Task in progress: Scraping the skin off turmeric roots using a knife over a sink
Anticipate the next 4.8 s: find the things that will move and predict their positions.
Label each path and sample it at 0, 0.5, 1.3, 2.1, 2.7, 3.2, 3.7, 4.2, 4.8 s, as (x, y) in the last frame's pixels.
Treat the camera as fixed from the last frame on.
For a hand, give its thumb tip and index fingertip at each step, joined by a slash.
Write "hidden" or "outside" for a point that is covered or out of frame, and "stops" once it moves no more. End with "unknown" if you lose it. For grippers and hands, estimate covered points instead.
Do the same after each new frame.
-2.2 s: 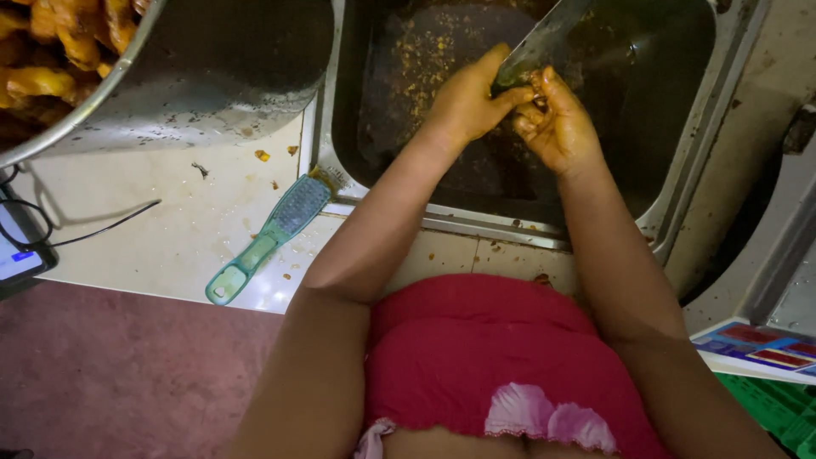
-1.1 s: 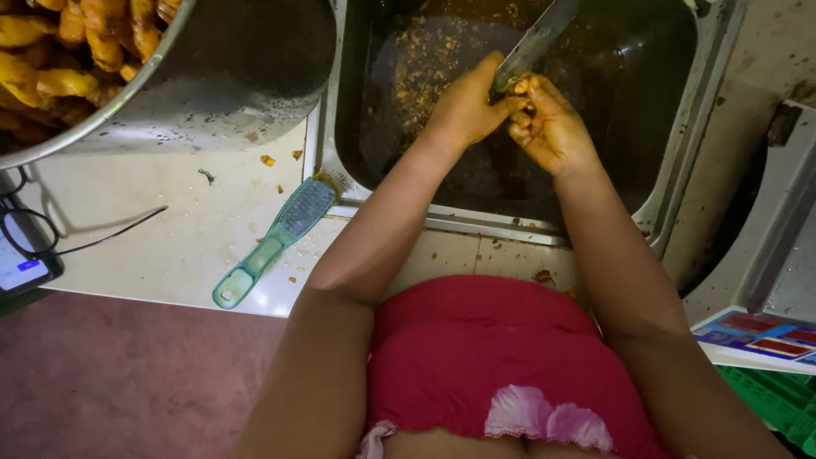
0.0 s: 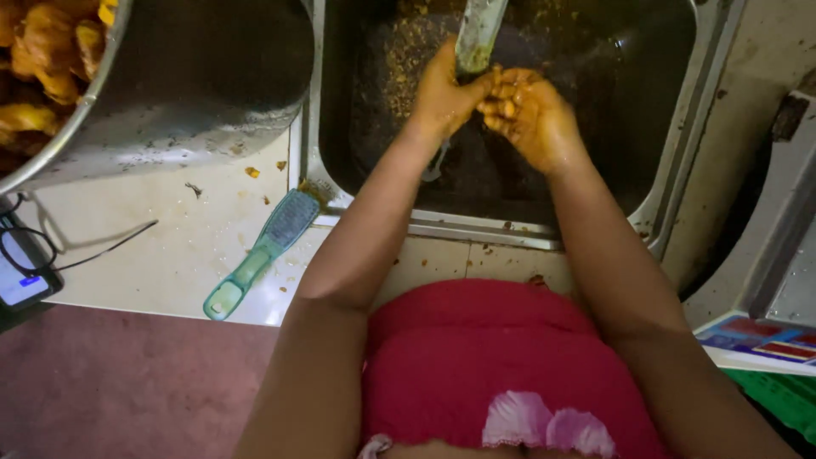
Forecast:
large steel knife: (472, 61) (485, 74) (499, 85) (499, 84) (502, 89) (497, 86) (485, 79) stops
left hand: (496, 76)/(484, 55) (510, 93)/(492, 69) (506, 97)/(503, 84) (516, 95)/(502, 75) (506, 100)/(509, 84) (512, 102)/(500, 59) (506, 87)/(493, 53) (500, 95)/(498, 74) (510, 98)/(492, 56)
right hand: (520, 89)/(507, 79) (515, 85)/(517, 79) (514, 94)/(515, 90) (517, 86)/(519, 85) (521, 91)/(521, 93) (526, 86)/(522, 89) (516, 88)/(511, 70) (515, 91)/(510, 81) (516, 86)/(516, 71)

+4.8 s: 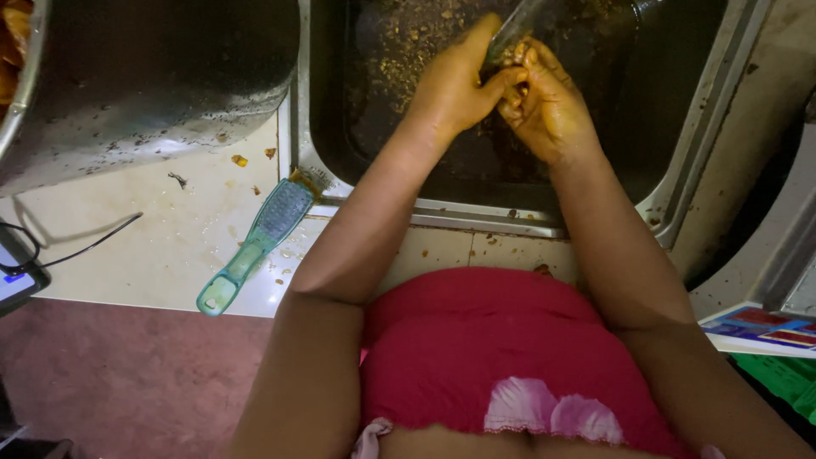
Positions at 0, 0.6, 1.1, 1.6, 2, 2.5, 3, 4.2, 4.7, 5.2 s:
large steel knife: (496, 52) (501, 52) (499, 55) (486, 49) (495, 61) (476, 43) (481, 39) (393, 261) (341, 250) (341, 250)
small turmeric root: (519, 62) (530, 63) (523, 65) (528, 51) (520, 69) (521, 63) (515, 70) (538, 157) hidden hidden
left hand: (520, 73)/(500, 24) (523, 67)/(505, 20) (517, 69)/(505, 28) (521, 66)/(504, 23) (513, 78)/(508, 40) (505, 56)/(492, 11) (518, 57)/(500, 34) (410, 247)/(387, 212) (357, 259)/(322, 225) (511, 147)/(516, 132)
right hand: (527, 59)/(527, 42) (537, 55)/(538, 40) (528, 64)/(529, 50) (534, 55)/(531, 34) (518, 72)/(523, 63) (520, 74)/(531, 56) (516, 82)/(525, 70) (557, 127)/(562, 119) (320, 365)/(315, 343) (481, 252)/(468, 257)

